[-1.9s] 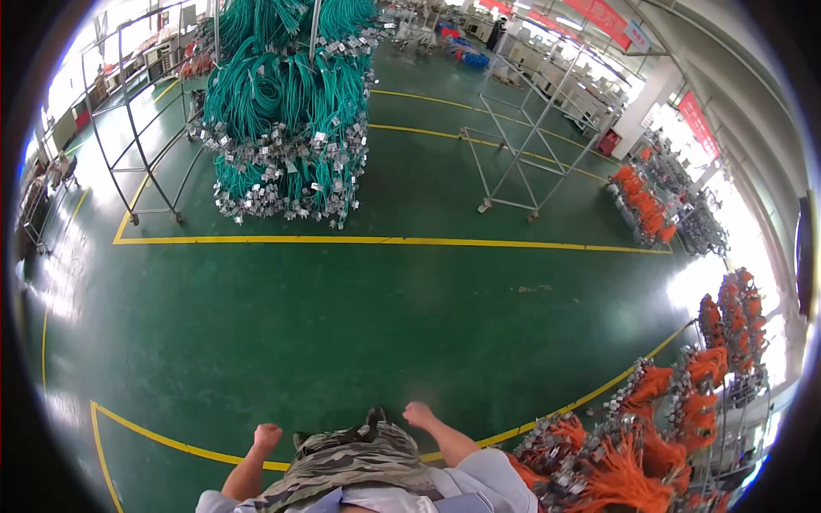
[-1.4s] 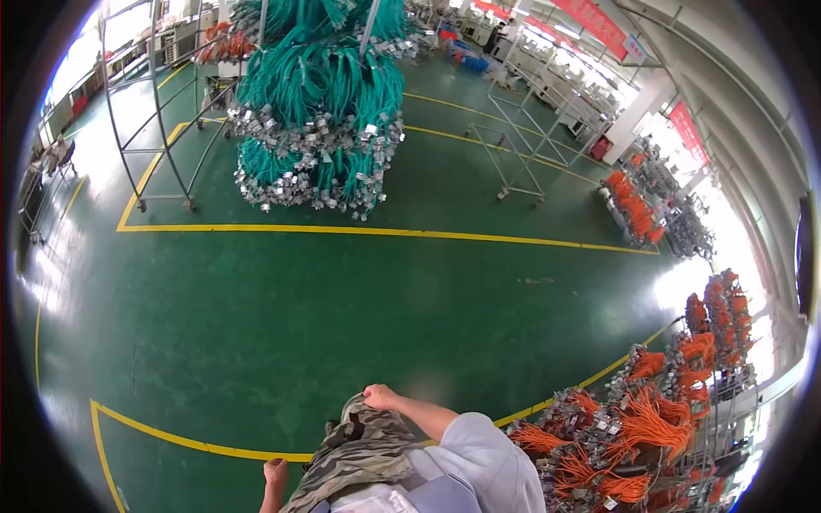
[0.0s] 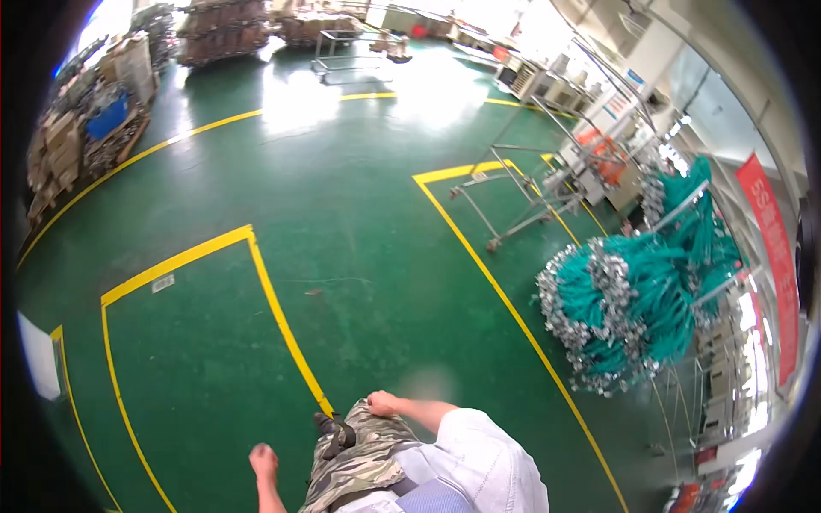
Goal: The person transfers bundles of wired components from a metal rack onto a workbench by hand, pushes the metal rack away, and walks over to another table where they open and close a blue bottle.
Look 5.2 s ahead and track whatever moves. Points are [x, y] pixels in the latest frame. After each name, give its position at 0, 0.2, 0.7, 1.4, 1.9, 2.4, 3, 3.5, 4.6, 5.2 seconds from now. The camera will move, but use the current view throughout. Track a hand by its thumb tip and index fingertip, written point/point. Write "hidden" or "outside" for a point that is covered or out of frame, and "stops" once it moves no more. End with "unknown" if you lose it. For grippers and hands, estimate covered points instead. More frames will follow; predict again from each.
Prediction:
left hand: [269, 450]/[271, 454] [228, 402]/[229, 397] [229, 483]/[233, 485] [137, 456]/[143, 459] [87, 439]/[91, 443] unknown
right hand: [371, 408]/[369, 406] [328, 396]/[327, 392] [233, 346]/[237, 343] [112, 365]/[116, 363] [73, 372]/[76, 372] unknown

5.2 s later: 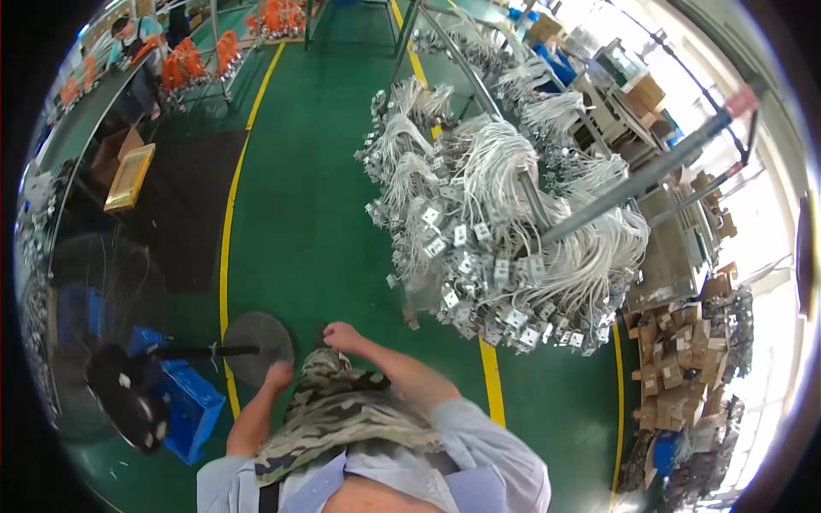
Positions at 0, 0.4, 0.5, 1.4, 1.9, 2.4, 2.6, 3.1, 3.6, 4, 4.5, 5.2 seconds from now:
left hand: [290, 370]/[288, 372] [288, 252]/[291, 254] [283, 244]/[286, 246] [241, 188]/[243, 191] [259, 139]/[259, 143] [204, 164]/[206, 166] [183, 182]/[185, 184] [203, 149]/[204, 155] [185, 164]/[189, 166] [137, 149]/[139, 151] [134, 170]/[137, 173] [90, 138]/[89, 138]
right hand: [327, 340]/[325, 336] [294, 235]/[293, 233] [291, 225]/[290, 224] [340, 161]/[340, 164] [315, 224]/[318, 232] [316, 141]/[316, 144] [290, 115]/[288, 117] [257, 96]/[256, 99] [204, 98]/[204, 102] [163, 97]/[163, 101] [109, 114]/[108, 118] [94, 120]/[94, 123]

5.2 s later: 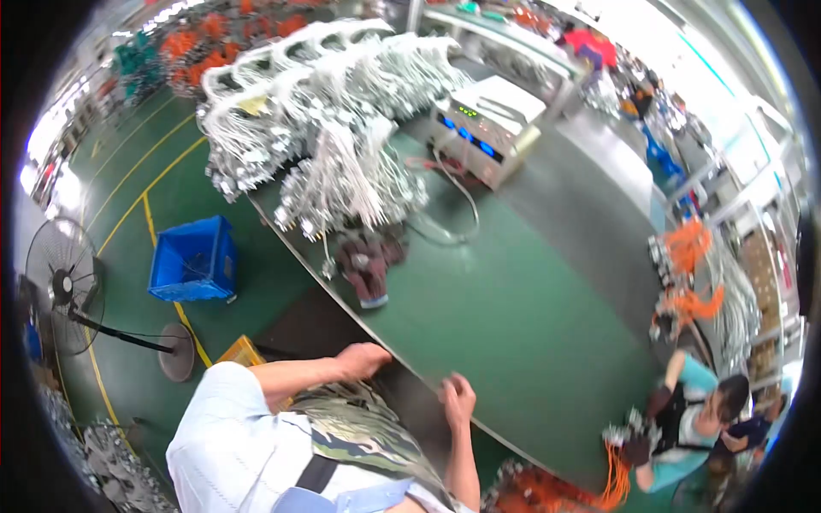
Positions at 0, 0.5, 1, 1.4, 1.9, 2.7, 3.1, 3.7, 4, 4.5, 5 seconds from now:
left hand: [381, 363]/[389, 359] [375, 346]/[392, 338] [371, 350]/[396, 338] [370, 352]/[392, 339] [273, 314]/[270, 313] [283, 320]/[279, 321] [287, 319]/[284, 322] unknown
right hand: [446, 382]/[450, 375] [461, 348]/[473, 345] [456, 334]/[468, 338] [459, 347]/[471, 346] [375, 389]/[385, 386] [350, 388]/[348, 388] [354, 384]/[355, 385] [366, 331]/[381, 318] [276, 346]/[384, 271] [316, 344]/[428, 301] [338, 397]/[467, 395]

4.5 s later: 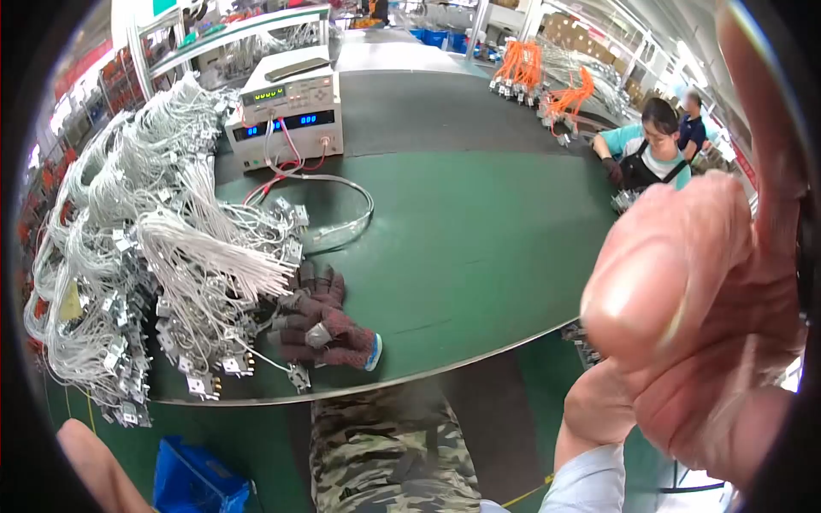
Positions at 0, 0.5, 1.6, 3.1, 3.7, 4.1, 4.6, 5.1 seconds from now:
blue plastic bottle: hidden hidden hidden hidden hidden [505, 388] [562, 360] [472, 311]
blue bottle lid: hidden hidden hidden hidden hidden [523, 382] [619, 329] [500, 258]
left hand: [134, 362]/[121, 214] [65, 380]/[50, 235] [478, 343]/[486, 319] [493, 329]/[490, 301] [498, 323]/[498, 293] [497, 322]/[498, 291] [535, 423]/[506, 341] [496, 338]/[434, 267]
right hand: [628, 458]/[728, 167] [664, 435]/[711, 252] [473, 403]/[468, 408] [466, 242]/[466, 240] [492, 330]/[492, 329] [522, 375]/[524, 377] [623, 321]/[623, 311] [471, 242]/[478, 228]

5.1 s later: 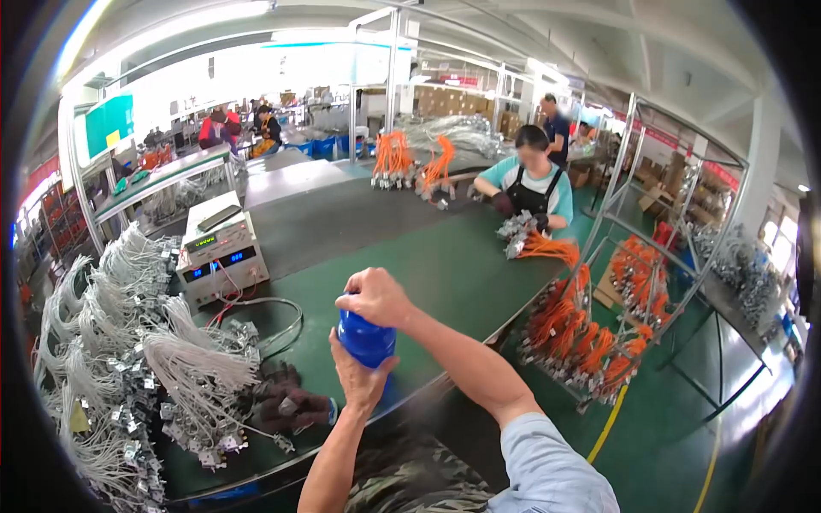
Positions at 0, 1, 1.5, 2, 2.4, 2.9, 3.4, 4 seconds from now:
blue plastic bottle: [367, 344] [349, 341] [356, 338] [354, 334] [362, 332] [377, 329] [361, 341] [338, 362]
blue bottle lid: [366, 305] [339, 304] [355, 308] [354, 306] [365, 300] [382, 299] [454, 300] [441, 391]
left hand: [396, 359]/[337, 327] [379, 342]/[336, 315] [383, 338]/[328, 316] [382, 341]/[331, 316] [391, 339]/[339, 317] [402, 344]/[354, 315] [386, 351]/[335, 325] [291, 427]/[277, 372]
right hand: [342, 301]/[349, 293] [316, 304]/[340, 294] [338, 295]/[366, 279] [365, 295]/[345, 296] [362, 290]/[367, 272] [392, 297]/[366, 289] [457, 282]/[455, 277] [441, 389]/[436, 388]

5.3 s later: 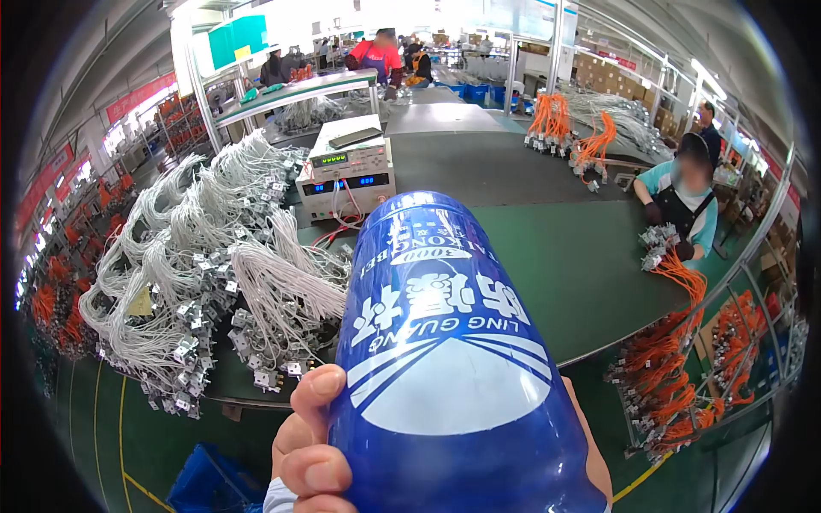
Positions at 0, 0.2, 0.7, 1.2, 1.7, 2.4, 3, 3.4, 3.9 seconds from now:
blue plastic bottle: [446, 353] [444, 353] [443, 347] [440, 334] [446, 328] [438, 315] stops
right hand: [540, 393]/[537, 390] [539, 393]/[537, 389] [538, 395]/[537, 389] [533, 394]/[534, 390] [549, 365]/[550, 352] [457, 282]/[444, 260] [442, 314]/[444, 246] [452, 311]/[436, 260] [443, 298]/[460, 240]

